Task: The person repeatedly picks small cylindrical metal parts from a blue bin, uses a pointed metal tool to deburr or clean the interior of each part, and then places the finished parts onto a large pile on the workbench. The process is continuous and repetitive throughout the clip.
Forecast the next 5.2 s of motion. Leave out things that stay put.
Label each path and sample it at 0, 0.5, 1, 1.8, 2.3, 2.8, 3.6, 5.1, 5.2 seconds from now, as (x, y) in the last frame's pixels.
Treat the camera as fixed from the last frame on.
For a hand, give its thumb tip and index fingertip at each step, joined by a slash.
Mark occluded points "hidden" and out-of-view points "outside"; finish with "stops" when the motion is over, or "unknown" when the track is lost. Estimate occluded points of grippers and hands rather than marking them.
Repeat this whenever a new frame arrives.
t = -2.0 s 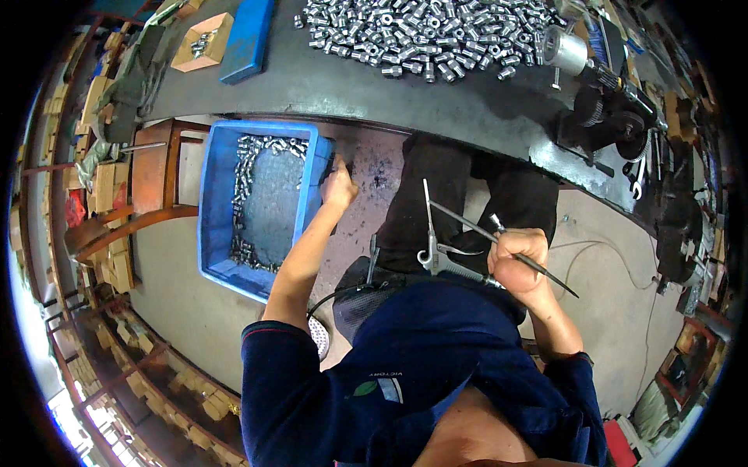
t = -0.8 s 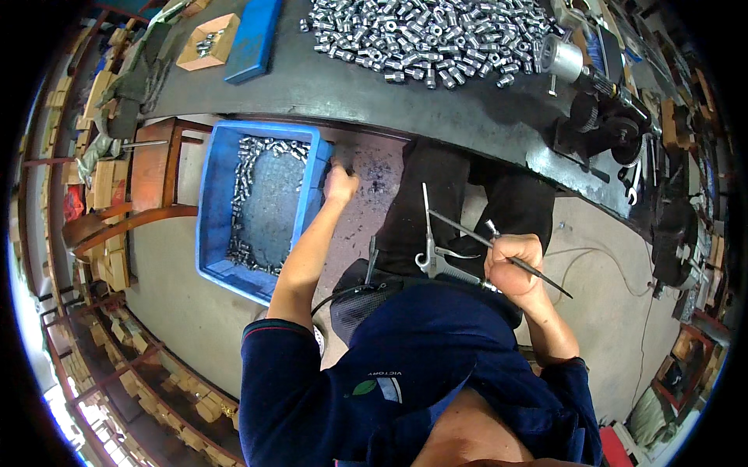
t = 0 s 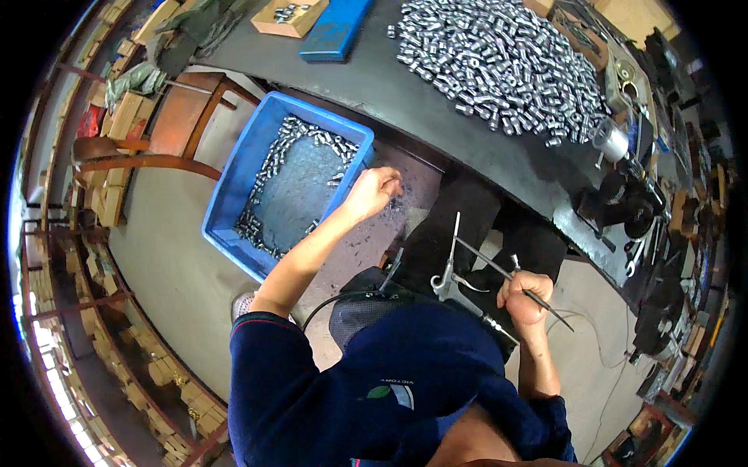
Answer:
long pointed metal file: (515, 281) (512, 270) (507, 270) (497, 273) (481, 283) (468, 283) (468, 275) (503, 277) (500, 281)
short metal deburring bit: (515, 263) (512, 252) (503, 250) (490, 252) (456, 242) (444, 238) (447, 244) (496, 256) (491, 260)
small cylindrical metal part: hidden hidden (277, 147) (323, 158) (424, 220) (427, 223) (435, 230) (409, 202) (411, 206)
left hand: (395, 182)/(396, 181) (284, 177)/(284, 169) (283, 159)/(277, 151) (313, 156)/(323, 151) (419, 200)/(430, 230) (431, 220)/(432, 225) (438, 232)/(443, 225) (408, 209)/(414, 193) (409, 214)/(417, 196)
right hand: (507, 292)/(520, 303) (508, 280)/(516, 292) (500, 280)/(509, 289) (489, 284)/(501, 289) (458, 287)/(477, 280) (451, 286)/(464, 281) (446, 281)/(458, 276) (489, 303)/(510, 296) (487, 310)/(509, 299)

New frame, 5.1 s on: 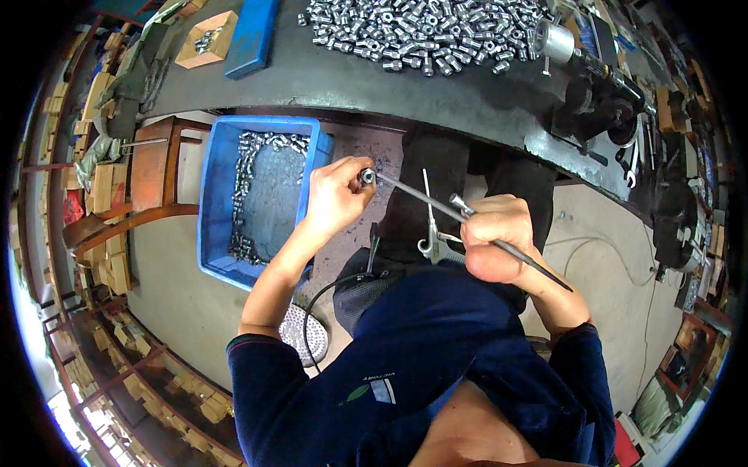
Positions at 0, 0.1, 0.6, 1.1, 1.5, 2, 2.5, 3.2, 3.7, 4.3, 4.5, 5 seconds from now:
long pointed metal file: (475, 226) (471, 233) (445, 210) (484, 225) (480, 228) (471, 219) (463, 220) (439, 231) (442, 246) (437, 241) (440, 231) (483, 232)
short metal deburring bit: (460, 205) (454, 212) (412, 182) (471, 199) (471, 206) (462, 200) (452, 199) (411, 204) (402, 211) (411, 207) (414, 204) (467, 207)
small cylindrical metal part: (367, 176) (370, 180) (398, 182) hidden hidden hidden hidden hidden hidden hidden hidden hidden
small cylindrical metal part: hidden hidden hidden hidden hidden hidden (248, 148) (336, 168) (387, 208) (397, 198) (399, 193) (375, 175)
left hand: (369, 183)/(368, 166) (372, 188)/(372, 168) (408, 197)/(408, 179) outside (249, 132)/(245, 119) (257, 157)/(249, 147) (257, 157)/(249, 155) (328, 178)/(337, 158) (385, 201)/(393, 203) (400, 196)/(404, 205) (404, 197)/(412, 197) (377, 183)/(379, 164)
right hand: (464, 259)/(490, 245) (462, 268)/(490, 249) (424, 223)/(446, 215) (473, 249)/(493, 245) (471, 242)/(495, 246) (467, 224)/(484, 236) (458, 234)/(475, 236) (423, 251)/(448, 239) (427, 255)/(441, 246) (427, 246)/(436, 239) (428, 244)/(445, 239) (469, 263)/(498, 251)

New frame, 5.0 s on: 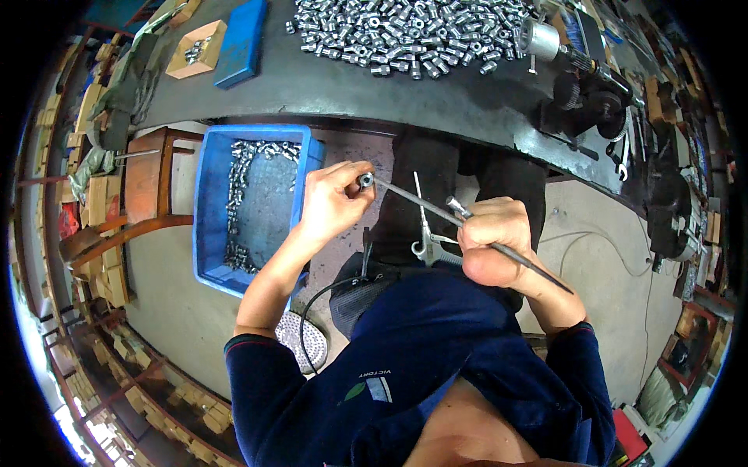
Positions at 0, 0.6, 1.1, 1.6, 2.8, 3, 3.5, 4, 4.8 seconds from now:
long pointed metal file: (475, 231) (448, 234) (486, 205) (472, 209) (463, 200) (458, 204) (455, 215) (444, 240) (447, 232)
short metal deburring bit: (458, 208) (410, 197) (474, 180) (439, 174) (447, 181) (444, 186) (435, 196) (402, 206) hidden
small cylindrical metal part: (366, 180) (380, 186) outside hidden hidden hidden hidden hidden hidden
small cylindrical metal part: hidden hidden hidden hidden hidden (235, 200) (253, 186) (370, 198) (389, 196)
left hand: (369, 187)/(370, 169) (382, 192)/(385, 174) (395, 1)/outside (436, 161)/(438, 170) (239, 207)/(234, 203) (239, 208)/(235, 203) (257, 188)/(256, 180) (359, 179)/(378, 192) (405, 206)/(408, 198)
right hand: (463, 262)/(491, 250) (417, 252)/(448, 233) (464, 232)/(496, 226) (428, 219)/(464, 210) (456, 214)/(468, 219) (453, 224)/(467, 222) (445, 233)/(463, 229) (421, 250)/(439, 239) (417, 248)/(436, 237)

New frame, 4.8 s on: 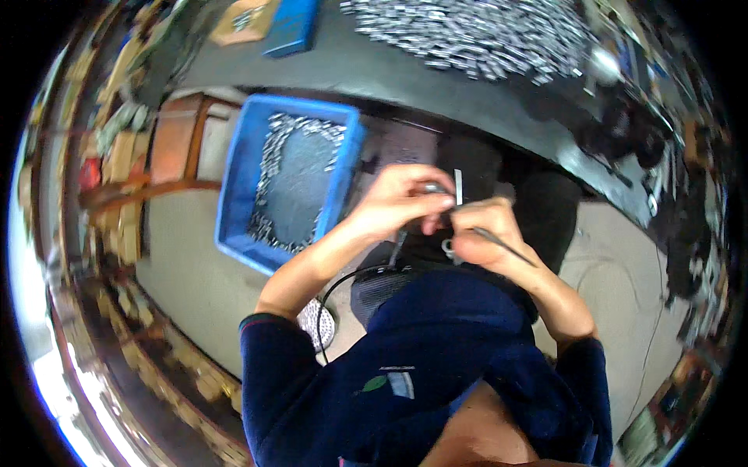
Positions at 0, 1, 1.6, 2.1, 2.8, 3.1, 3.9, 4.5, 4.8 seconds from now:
long pointed metal file: (486, 235) (498, 250) (535, 218) (517, 230) (496, 226) (498, 227) (487, 237) (475, 223) (475, 232)
short metal deburring bit: hidden (478, 222) (527, 189) (516, 208) (490, 204) (492, 206) (462, 205) (443, 196) (450, 199)
small cylindrical metal part: (434, 190) (410, 175) (442, 95) hidden hidden hidden hidden hidden hidden
small cylindrical metal part: hidden hidden hidden hidden (269, 192) (269, 187) (415, 178) (432, 189) (436, 188)
left hand: (449, 203)/(451, 195) (412, 184)/(416, 166) (441, 101)/(444, 86) (323, 86)/(322, 73) (274, 193)/(268, 193) (261, 182)/(268, 186) (415, 186)/(417, 173) (420, 193)/(435, 180) (429, 197)/(447, 182)
right hand: (454, 246)/(474, 238) (480, 286)/(510, 263) (519, 243)/(541, 240) (503, 254)/(524, 253) (492, 237)/(506, 243) (496, 238)/(513, 243) (467, 251)/(491, 243) (453, 238)/(476, 233) (453, 238)/(460, 230)

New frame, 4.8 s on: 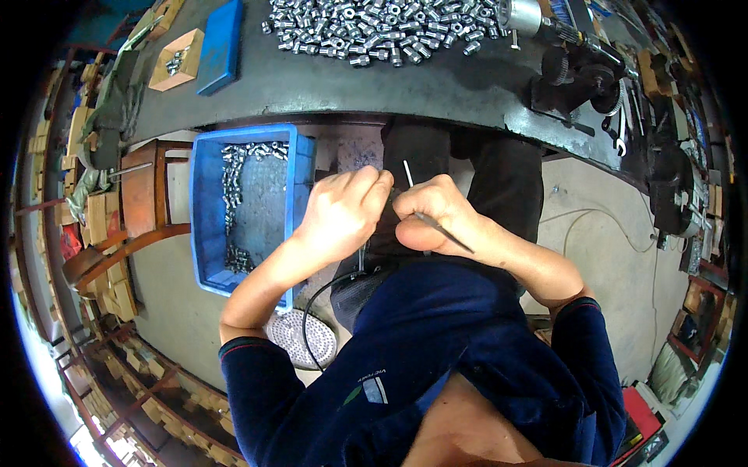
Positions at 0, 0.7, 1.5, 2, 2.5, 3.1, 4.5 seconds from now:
long pointed metal file: (428, 221) (440, 225) (458, 202) (456, 221) (486, 193) (470, 208) (444, 189)
short metal deburring bit: (395, 194) (398, 189) (430, 180) (429, 192) (467, 161) hidden (434, 170)
small cylindrical metal part: (378, 186) (386, 182) (350, 148) (354, 161) (347, 95) hidden hidden
left hand: (374, 197)/(386, 178) (389, 175)/(393, 173) (359, 158)/(356, 139) (357, 170)/(354, 149) (347, 100)/(347, 81) (433, 165)/(439, 168) (240, 230)/(234, 228)
right hand: (407, 232)/(412, 223) (411, 232)/(432, 221) (450, 225)/(469, 219) (445, 271)/(471, 234) (463, 218)/(494, 208) (421, 214)/(455, 203) (430, 205)/(461, 205)

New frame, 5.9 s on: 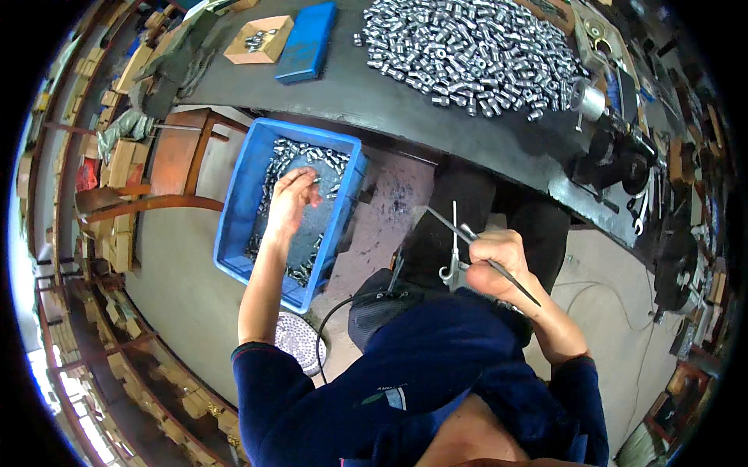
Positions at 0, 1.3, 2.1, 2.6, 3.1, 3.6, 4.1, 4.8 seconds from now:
long pointed metal file: (485, 255) (451, 270) (500, 266) (472, 246) (515, 244) (496, 245) (492, 246) (481, 259)
short metal deburring bit: (469, 232) (432, 232) (489, 244) (445, 210) (512, 222) (494, 224) (487, 224) (468, 237)
small cylindrical metal part: (313, 181) (420, 223) (399, 198) (429, 205) hidden hidden hidden hidden
small cylindrical metal part: hidden hidden hidden hidden hidden hidden (265, 206) (325, 184)
left hand: (310, 173)/(318, 174) (424, 221)/(426, 221) (401, 204)/(407, 188) (434, 215)/(439, 200) outside (263, 219)/(262, 212) (271, 212)/(265, 214) (317, 174)/(330, 176)
right hand: (469, 269)/(491, 266) (442, 269)/(447, 261) (494, 299)/(512, 282) (445, 250)/(469, 240) (497, 262)/(518, 264) (482, 259)/(508, 262) (473, 257)/(499, 262) (457, 278)/(490, 272)

